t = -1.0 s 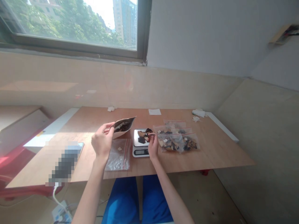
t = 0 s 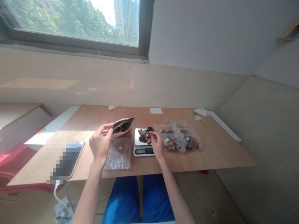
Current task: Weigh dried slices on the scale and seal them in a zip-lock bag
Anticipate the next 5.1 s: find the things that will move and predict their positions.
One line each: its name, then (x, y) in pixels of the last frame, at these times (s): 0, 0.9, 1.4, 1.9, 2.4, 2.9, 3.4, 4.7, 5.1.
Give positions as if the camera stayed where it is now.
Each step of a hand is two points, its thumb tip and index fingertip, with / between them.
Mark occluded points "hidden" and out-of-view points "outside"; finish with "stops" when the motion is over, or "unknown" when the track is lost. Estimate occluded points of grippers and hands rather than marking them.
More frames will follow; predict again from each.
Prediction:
brown paper pouch with red label: (121, 127) (122, 132) (122, 135) (121, 134) (120, 132) (122, 128) (115, 118) stops
tan dried slice: hidden hidden hidden hidden hidden (144, 134) (159, 142) (150, 163) (167, 155)
left hand: (112, 128)/(113, 124) (117, 137)/(118, 133) (118, 150)/(120, 146) (117, 146)/(118, 142) (115, 144)/(116, 140) (112, 127)/(111, 123) (116, 132)/(115, 129) (145, 166)/(145, 165) (126, 158)/(124, 156)
right hand: (151, 135)/(149, 134) (137, 138)/(129, 140) unknown

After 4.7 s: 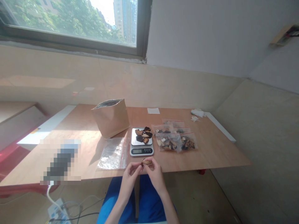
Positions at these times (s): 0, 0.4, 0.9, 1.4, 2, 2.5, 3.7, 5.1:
clear zip-lock bag with red seal: (113, 153) (113, 153) (114, 152) (115, 151) (116, 151) (120, 141) (127, 141) (124, 141)
tan dried slice: (146, 162) (164, 154) stops
brown dried slice with dark rim: (145, 140) (145, 140) (145, 140) (145, 140) (145, 140) (146, 140) (131, 139) (126, 142)
left hand: (141, 166)/(141, 165) (122, 158)/(120, 156) (123, 156)/(120, 159) (123, 155)/(121, 160) (125, 154)/(123, 160) (117, 143)/(116, 148) (127, 137)/(127, 141) (124, 140)/(124, 144)
right hand: (144, 163)/(143, 162) (162, 154)/(162, 154) (163, 154)/(163, 151) (142, 157)/(138, 156) (129, 148)/(130, 150) (146, 141)/(144, 140) (136, 130)/(134, 127) (141, 142)/(139, 140)

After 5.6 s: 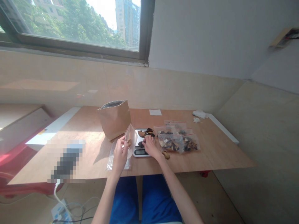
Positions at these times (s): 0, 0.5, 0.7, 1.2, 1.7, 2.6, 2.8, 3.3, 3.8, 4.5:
brown dried slice with dark rim: (142, 134) (142, 134) (142, 134) (141, 134) (140, 133) (132, 137) (130, 138) hidden hidden hidden
dark dried slices: (150, 132) (150, 132) (150, 132) (150, 132) (150, 132) (150, 132) (150, 132) (149, 133) (147, 133) (131, 132)
right hand: (144, 142)/(143, 141) (148, 145)/(141, 144) (148, 142)/(145, 139) (140, 133)/(137, 132) (143, 135)/(141, 133) (133, 137)/(129, 136) (131, 138)/(126, 140) (144, 136)/(146, 129) (146, 134)/(145, 134) (132, 127)/(131, 131)

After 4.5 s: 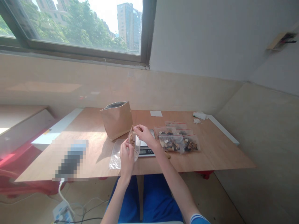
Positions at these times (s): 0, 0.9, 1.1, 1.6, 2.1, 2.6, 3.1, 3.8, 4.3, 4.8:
clear zip-lock bag with red seal: (133, 144) (132, 147) (133, 145) (130, 141) (134, 142) (137, 146) (139, 152) (138, 150) (141, 149) (141, 150)
dark dried slices: (133, 131) (131, 141) (133, 143) (130, 138) hidden hidden hidden hidden hidden hidden
left hand: (131, 143)/(132, 146) (128, 143)/(130, 143) (128, 143)/(129, 144) (125, 145)/(127, 147) (124, 147)/(129, 141) (125, 142)/(121, 138) (125, 142)/(126, 143) stops
right hand: (133, 127)/(133, 131) (129, 132)/(128, 138) (131, 126)/(129, 130) (133, 149)/(134, 136) (133, 154)/(135, 136) (150, 139)/(142, 139) (157, 140)/(154, 152) (152, 141)/(148, 141) (158, 139)/(153, 142) (159, 139)/(155, 141)

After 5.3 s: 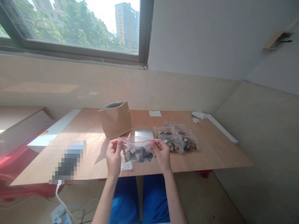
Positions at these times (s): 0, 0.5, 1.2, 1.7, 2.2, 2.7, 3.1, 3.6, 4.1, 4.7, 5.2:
clear zip-lock bag with red seal: (138, 151) (139, 152) (139, 151) (140, 151) (140, 151) (141, 151) (143, 151) (141, 152) (141, 151) (141, 156) (173, 144)
left hand: (122, 141)/(123, 141) (125, 144)/(124, 143) (129, 144)/(129, 143) (129, 144)/(129, 143) (132, 144)/(132, 144) (137, 145)/(136, 145) (139, 147)/(139, 146) (139, 149)/(140, 149) (138, 148)/(138, 148) (131, 145)/(139, 152) (128, 145)/(137, 151)
right hand: (152, 141)/(151, 143) (154, 141)/(153, 142) (151, 141)/(149, 141) (152, 142)/(150, 143) (148, 144)/(147, 144) (150, 143)/(150, 144) (147, 146)/(146, 147) (145, 147)/(142, 147) (142, 146)/(140, 148) (157, 140)/(147, 150) (187, 129)/(182, 138)

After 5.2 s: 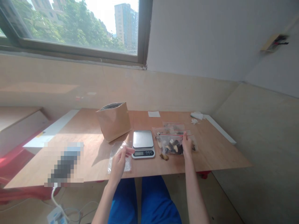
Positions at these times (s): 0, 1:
left hand: (127, 146)/(135, 152) (116, 144)/(122, 146)
right hand: (185, 130)/(181, 138) (159, 148)/(156, 143)

